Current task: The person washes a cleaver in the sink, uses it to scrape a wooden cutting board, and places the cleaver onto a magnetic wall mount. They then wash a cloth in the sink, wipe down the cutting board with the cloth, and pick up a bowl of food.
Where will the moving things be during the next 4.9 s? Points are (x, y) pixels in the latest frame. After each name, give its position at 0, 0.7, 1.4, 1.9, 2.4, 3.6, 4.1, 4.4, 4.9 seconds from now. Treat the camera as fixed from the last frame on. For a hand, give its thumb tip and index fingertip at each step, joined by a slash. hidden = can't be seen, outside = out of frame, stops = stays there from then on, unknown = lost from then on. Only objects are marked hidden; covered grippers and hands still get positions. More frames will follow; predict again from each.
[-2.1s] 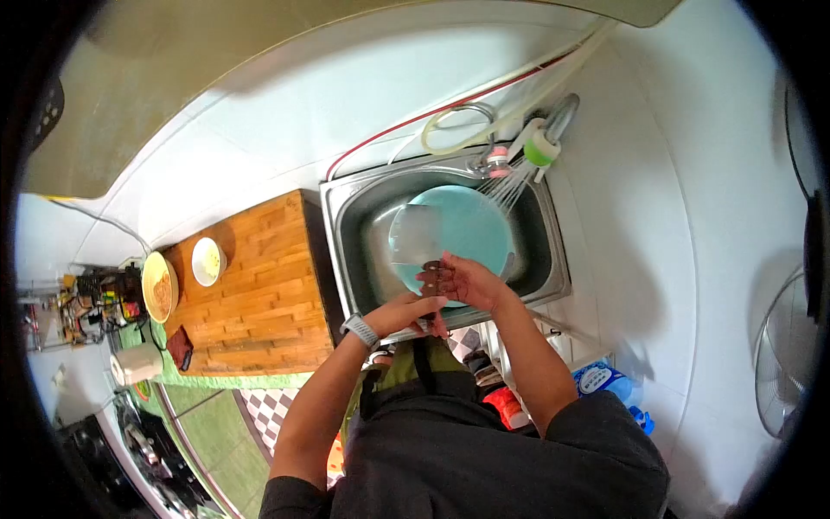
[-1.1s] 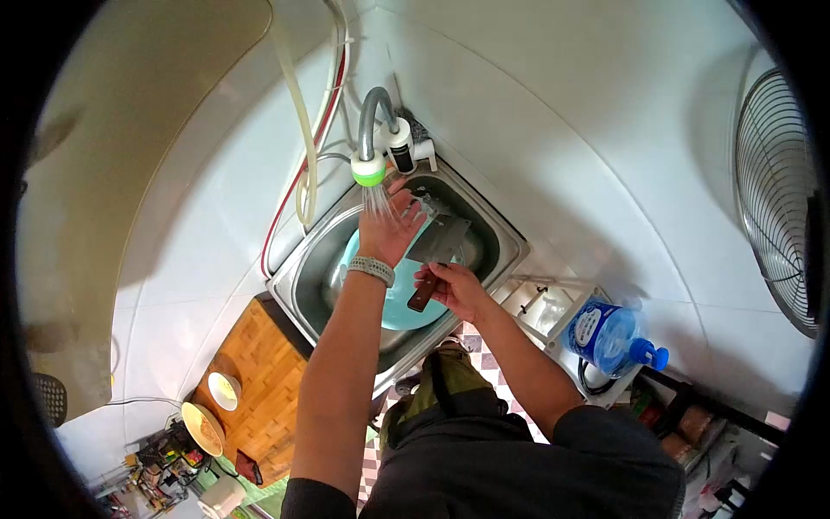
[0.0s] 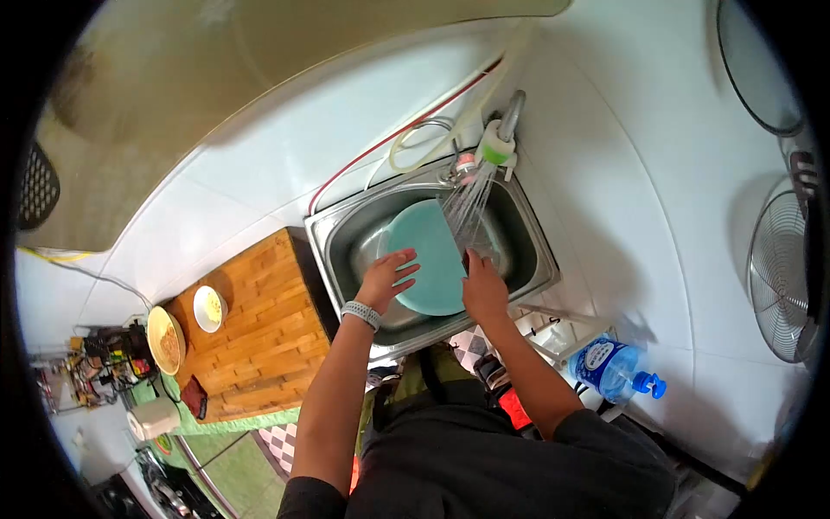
steel cleaver with wooden handle: (466, 234) (440, 234) (438, 227) (439, 235) (454, 227) (343, 319) (276, 322) (274, 329) (265, 352)
left hand: (402, 255)/(412, 252) (468, 193)/(478, 191) (405, 245)/(407, 244) (432, 231)/(440, 241) (412, 250)/(422, 266) (259, 447)/(261, 442) outside outside (251, 478)/(255, 472)
right hand: (463, 281)/(472, 252) (483, 282)/(479, 256) (478, 270)/(474, 249) (481, 278)/(482, 253) (486, 270)/(486, 258) (368, 346)/(372, 352) (296, 332)/(298, 334) (290, 337)/(292, 324) (283, 355)/(287, 349)

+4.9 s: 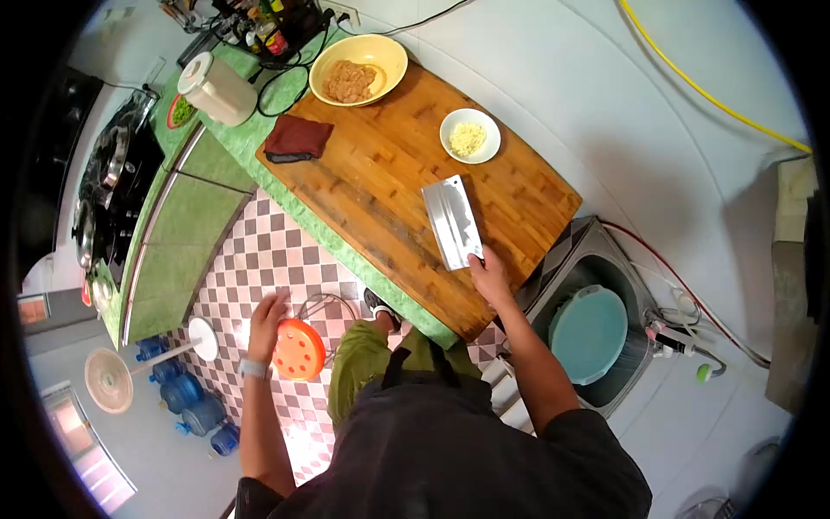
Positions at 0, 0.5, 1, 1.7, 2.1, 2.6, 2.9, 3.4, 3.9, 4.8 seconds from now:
steel cleaver with wooden handle: (454, 227) (481, 255) (463, 205) (437, 130) (409, 192) (393, 177) (388, 189) (395, 227) (373, 200) (414, 255)
small white bowl of minced garlic: (469, 135) (474, 135) (494, 133) stops
left hand: (281, 299)/(289, 295) (451, 141)/(450, 156) (385, 130)/(396, 131) (242, 312)/(248, 307) (246, 320)/(252, 315) (249, 361)/(254, 356) (259, 376)/(263, 372) (256, 389)/(260, 384) (255, 404)/(258, 398) (269, 410)/(271, 404)
right hand: (471, 255)/(474, 254) (486, 288)/(485, 296) (473, 238)/(473, 243) (458, 161)/(458, 149) (452, 205)/(435, 191) (440, 189)/(417, 171) (438, 192)/(415, 182) (436, 220)/(413, 214) (416, 190)/(394, 188) (453, 239)/(431, 236)

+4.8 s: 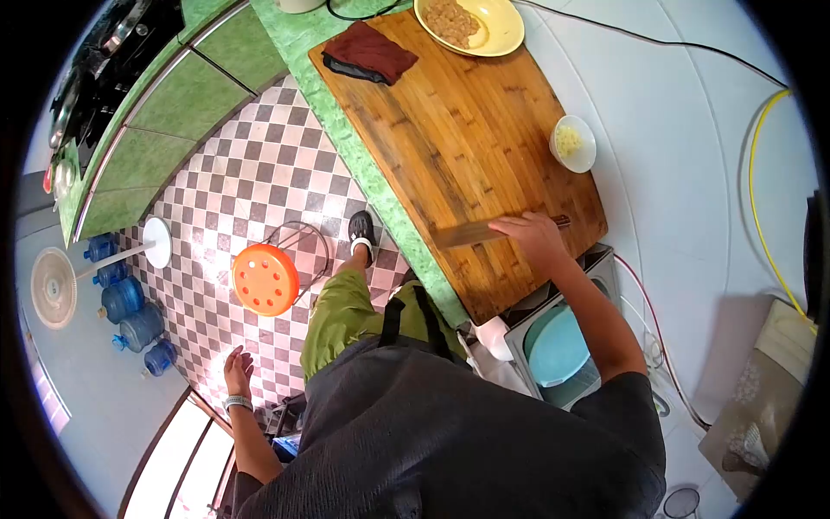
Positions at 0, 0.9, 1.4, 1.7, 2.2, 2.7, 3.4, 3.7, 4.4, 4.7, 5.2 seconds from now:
steel cleaver with wooden handle: (473, 232) (499, 223) (558, 266) (547, 279) (535, 285) (521, 278) (437, 112) (417, 163) (428, 197) (441, 183) (459, 215)
large wooden cutting board: (467, 156) (467, 156) (463, 160) (464, 159) (456, 164) (439, 171) (451, 170) stops
left hand: (237, 355)/(240, 347) (259, 281)/(263, 273) (312, 64)/(312, 51) (327, 45)/(325, 42) (320, 45)/(327, 46) (280, 73)/(282, 63) (266, 403)/(258, 393) (288, 413)/(282, 406) (276, 409)/(269, 400) (285, 411)/(276, 401) (285, 413)/(277, 404)
right hand: (518, 232)/(498, 221) (533, 243)/(523, 230) (545, 286)/(547, 278) (532, 296)/(532, 291) (519, 302)/(519, 298) (515, 307)/(526, 297) (471, 137)/(457, 114) (465, 184)/(442, 167) (474, 213)/(450, 196) (485, 204)/(464, 186) (483, 233)/(465, 219)

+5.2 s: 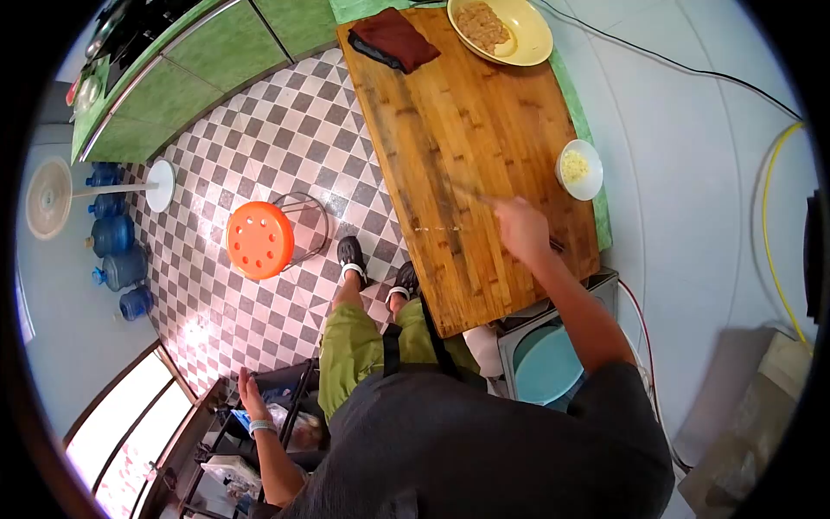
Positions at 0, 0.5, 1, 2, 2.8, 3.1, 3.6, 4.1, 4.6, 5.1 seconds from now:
steel cleaver with wooden handle: (479, 196) (443, 119) (467, 196) (455, 131) (424, 190) (433, 133) (439, 122) (447, 95) (501, 162) (547, 118)
left hand: (248, 378)/(241, 367) (246, 379)/(239, 369) (251, 379)/(243, 368) (228, 337)/(224, 324) (274, 214)/(281, 196) (281, 220)/(291, 198) (276, 225)/(283, 206) (276, 216)/(284, 198) (276, 212)/(284, 194) (279, 223)/(286, 207)
right hand: (499, 219)/(484, 200) (464, 141)/(465, 137) (487, 206)/(489, 205) (462, 155)/(471, 153) (436, 199)/(442, 200) (458, 155)/(461, 155) (454, 148)/(456, 149) (462, 120)/(463, 122) (501, 172)/(507, 173) (548, 143)/(548, 141)

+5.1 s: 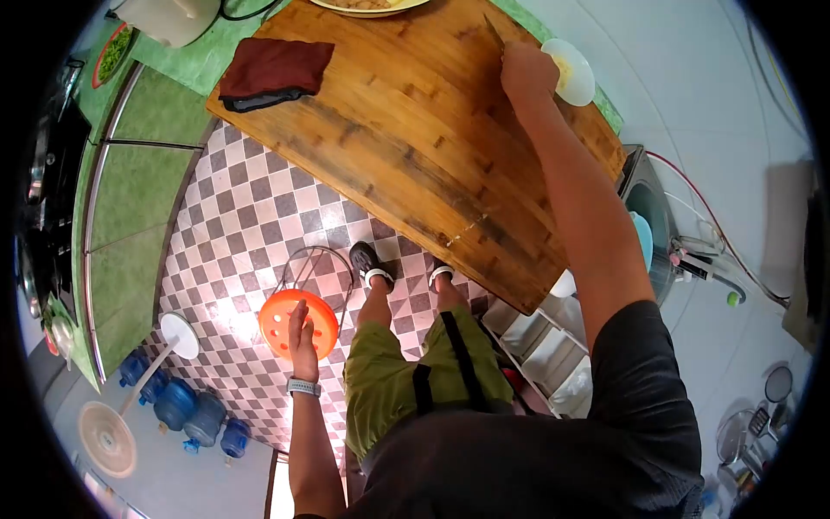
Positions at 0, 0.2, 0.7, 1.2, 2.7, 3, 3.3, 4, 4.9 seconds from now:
steel cleaver with wooden handle: (497, 38) (499, 94) (539, 140) (476, 239) (532, 227) (563, 189) (527, 203) (478, 250) (453, 288)
left hand: (309, 325)/(303, 303) (315, 326)/(309, 305) (365, 257)/(376, 241) (388, 250)/(406, 236) (402, 265)/(405, 237) (401, 267)/(403, 238) (403, 264)/(405, 234) (408, 265)/(405, 235) (399, 285)/(407, 261)
right hand: (515, 64)/(514, 61) (514, 110)/(512, 108) (547, 153)/(553, 153) (501, 249)/(490, 232) (526, 223)/(530, 218) (558, 179)/(556, 172) (517, 199)/(519, 192) (471, 251)/(470, 239) (448, 291)/(448, 274)

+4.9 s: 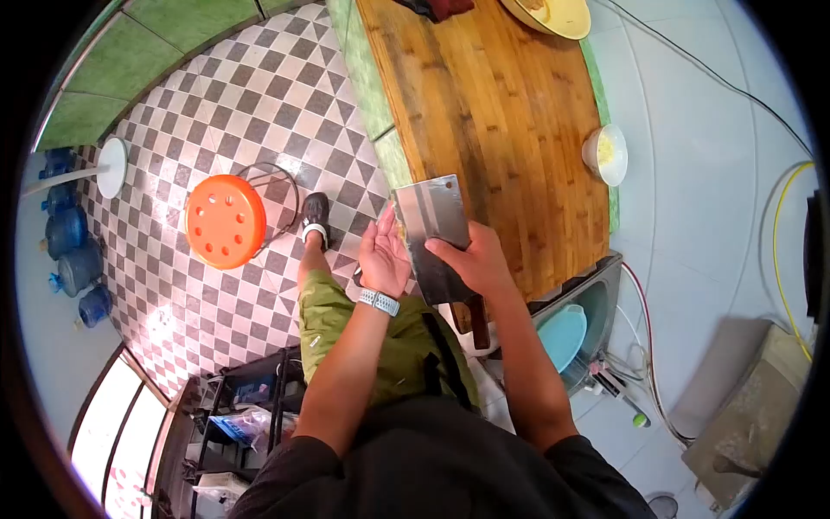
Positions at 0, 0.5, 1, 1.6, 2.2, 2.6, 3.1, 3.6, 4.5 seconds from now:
steel cleaver with wooden handle: (437, 245) (576, 299) (565, 393) (560, 382) (550, 402) (547, 406) (547, 402) (564, 384) (574, 385)
left hand: (372, 223)/(395, 206) (372, 206)/(412, 185) (561, 251)/(581, 217) (643, 324)/(641, 322) (615, 362)/(607, 372) (614, 386)/(608, 390) (625, 392)/(613, 395) (624, 378)/(616, 379) (592, 336)/(575, 344)
right hand: (433, 244)/(438, 231) (581, 296)/(578, 280) (578, 390)/(571, 382) (570, 382)/(564, 376) (558, 404)/(552, 396) (554, 408)/(549, 401) (554, 405)/(550, 397) (570, 388)/(567, 380) (572, 387)/(574, 383)

